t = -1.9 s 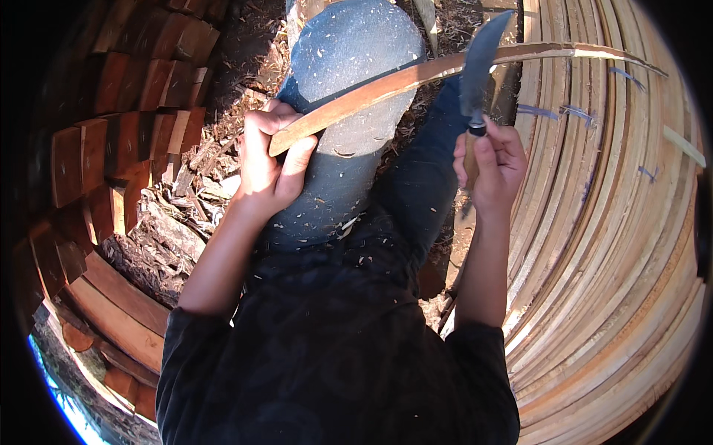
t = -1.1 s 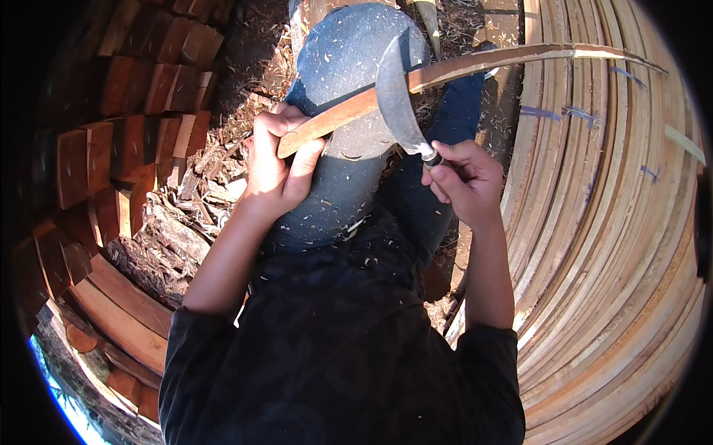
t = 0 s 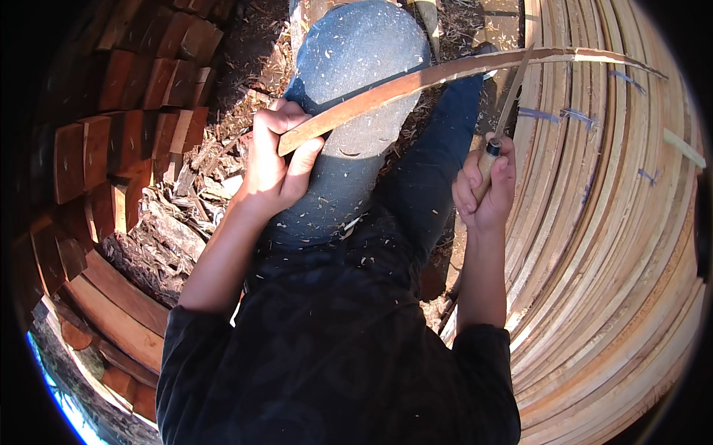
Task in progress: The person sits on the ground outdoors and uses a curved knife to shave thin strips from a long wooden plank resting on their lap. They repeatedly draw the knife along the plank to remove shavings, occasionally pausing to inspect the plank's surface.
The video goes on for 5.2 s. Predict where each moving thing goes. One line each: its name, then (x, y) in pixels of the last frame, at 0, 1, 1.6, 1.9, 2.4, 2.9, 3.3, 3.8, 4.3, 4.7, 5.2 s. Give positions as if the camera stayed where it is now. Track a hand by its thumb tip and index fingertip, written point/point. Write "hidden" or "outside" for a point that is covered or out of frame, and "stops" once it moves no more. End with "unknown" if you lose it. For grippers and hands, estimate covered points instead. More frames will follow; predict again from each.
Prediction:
curved knife with wooden handle: (502, 120) (412, 132) (492, 108) (415, 128) (454, 122) (445, 107) (538, 111) (533, 110) (452, 114) (502, 111) (464, 113)
right hand: (489, 159)/(490, 139) (432, 180)/(434, 158) (486, 146)/(490, 130) (446, 166)/(450, 144) (458, 166)/(464, 143) (462, 150)/(460, 131) (508, 146)/(513, 129) (520, 143)/(526, 129) (464, 152)/(467, 133) (483, 148)/(490, 124) (458, 161)/(470, 125)

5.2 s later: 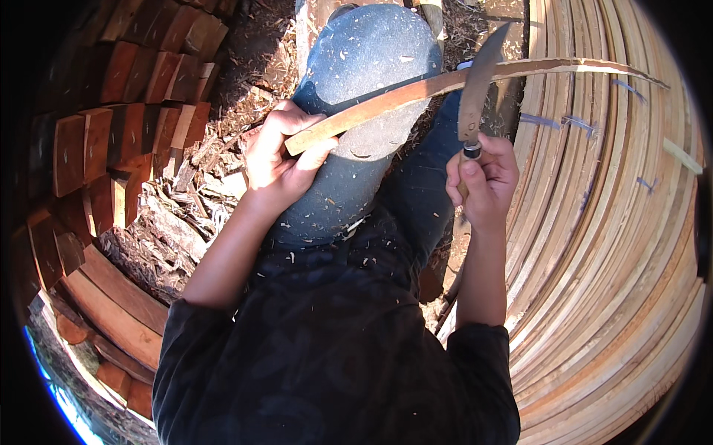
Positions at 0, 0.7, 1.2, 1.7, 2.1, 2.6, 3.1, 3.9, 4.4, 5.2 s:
curved knife with wooden handle: (470, 118) (455, 126) (453, 125) (409, 139) (458, 131) (449, 128) (458, 126) (510, 119) (449, 124) (485, 117)
right hand: (462, 165)/(475, 130) (454, 170)/(465, 143) (470, 166)/(476, 140) (433, 188)/(435, 157) (473, 169)/(482, 140) (452, 176)/(459, 149) (467, 168)/(475, 141) (493, 156)/(504, 132) (451, 166)/(458, 141) (464, 157)/(473, 134)

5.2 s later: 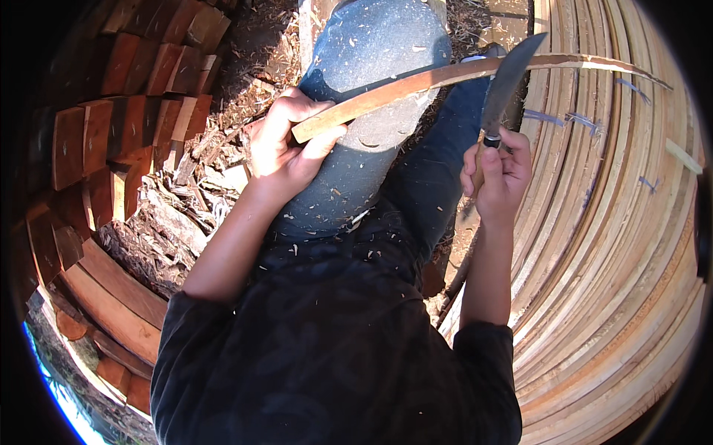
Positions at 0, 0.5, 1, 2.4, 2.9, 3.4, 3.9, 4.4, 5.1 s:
long narrow wooden plank: (460, 72) (457, 73) (457, 72) (459, 74) (462, 71) (500, 91) (548, 147) (581, 177) (599, 183)
curved knife with wooden handle: (492, 111) (515, 112) (479, 109) (433, 122) (444, 125) (492, 148) (507, 181) (516, 217) (511, 262)
left hand: (348, 127)/(326, 110) (346, 128)/(323, 111) (348, 129)/(325, 111) (352, 128)/(332, 110) (352, 129)/(331, 113) (347, 173)/(320, 166) (372, 292)/(422, 208) (602, 169)/(577, 145) (598, 206)/(582, 191)
right hand: (471, 151)/(481, 128) (470, 153)/(482, 134) (476, 148)/(482, 128) (447, 165)/(453, 144) (449, 170)/(461, 146) (461, 160)/(462, 155) (469, 182)/(481, 171) (474, 223)/(491, 208) (474, 275)/(498, 260)

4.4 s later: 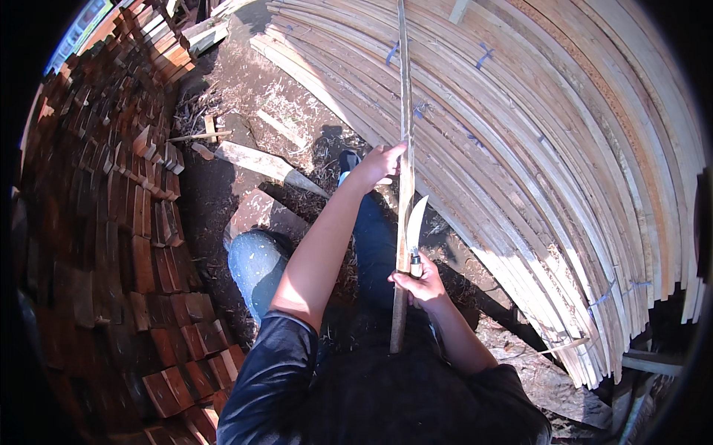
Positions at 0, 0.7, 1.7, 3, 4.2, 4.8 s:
long narrow wooden plank: (407, 167) (419, 148) (231, 272) (347, 296) (332, 318) (307, 323)
curved knife with wooden handle: (413, 239) (455, 256) (435, 217) hidden (483, 151) (348, 246)
left hand: (404, 144)/(392, 154) (438, 155)/(434, 160) (366, 267)/(359, 242) (400, 383)/(401, 348) (340, 334)/(320, 316) (304, 377)/(282, 364)
right hand: (394, 275)/(397, 255) (444, 293)/(448, 266) (435, 221)/(429, 199) (442, 144)/(439, 140) (452, 155)/(432, 130) (326, 278)/(325, 258)

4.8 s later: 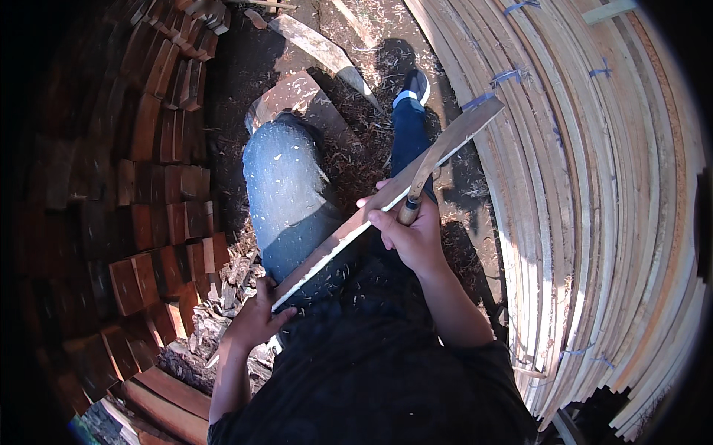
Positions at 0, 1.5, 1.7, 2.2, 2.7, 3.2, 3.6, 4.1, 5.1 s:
long narrow wooden plank: (323, 254) (355, 261) (347, 267) (351, 267) (356, 251) (328, 232) (329, 225) stops
curved knife with wooden handle: (417, 187) (497, 165) (500, 157) (519, 155) (411, 231) (384, 191) (399, 166) (387, 172) (525, 124)
left hand: (292, 309)/(272, 284) (354, 302)/(361, 278) (354, 305)/(357, 289) (357, 284)/(346, 280) (351, 283)/(336, 273) (317, 272)/(305, 270) (320, 266)/(302, 269) (319, 274)/(295, 274) (315, 266)/(297, 271)
right hand: (374, 214)/(380, 188) (505, 157)/(482, 134) (506, 157)/(481, 137) (500, 167)/(477, 153) (428, 252)/(436, 235) (417, 211)/(426, 195) (412, 201)/(428, 187) (410, 202)/(424, 186) (512, 153)/(512, 159)

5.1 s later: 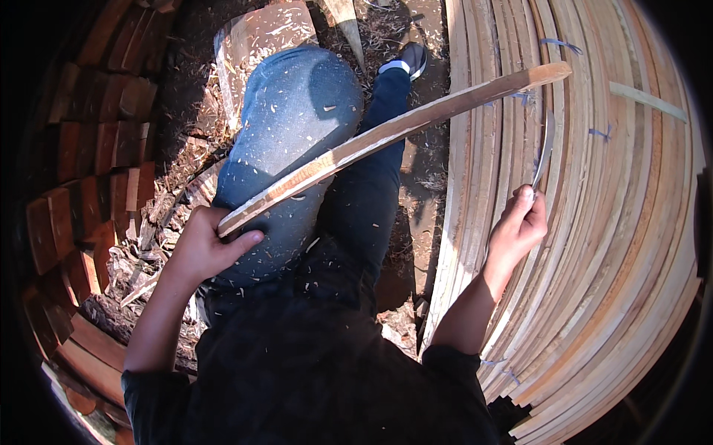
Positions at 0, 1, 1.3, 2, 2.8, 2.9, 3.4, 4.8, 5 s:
long narrow wooden plank: (284, 188) (287, 190) (285, 189) (293, 183) (294, 183) (291, 189) (293, 182) stops
curved knife with wooden handle: (543, 165) (462, 149) (444, 135) (503, 117) (575, 131) (619, 198) (528, 106) (420, 181) (466, 167)
left hand: (259, 239)/(234, 239) (264, 237)/(236, 240) (264, 238)/(237, 237) (262, 238)/(238, 232) (262, 240)/(241, 231) (257, 241)/(238, 232) (261, 239)/(242, 229) (275, 239)/(249, 225) (275, 236)/(249, 220)
right hand: (518, 185)/(512, 189) (467, 185)/(477, 191) (465, 170)/(479, 173) (496, 153)/(507, 165) (571, 163)/(559, 185) (607, 205)/(587, 225) (527, 135)/(534, 151) (401, 202)/(408, 200) (435, 199)/(449, 198)

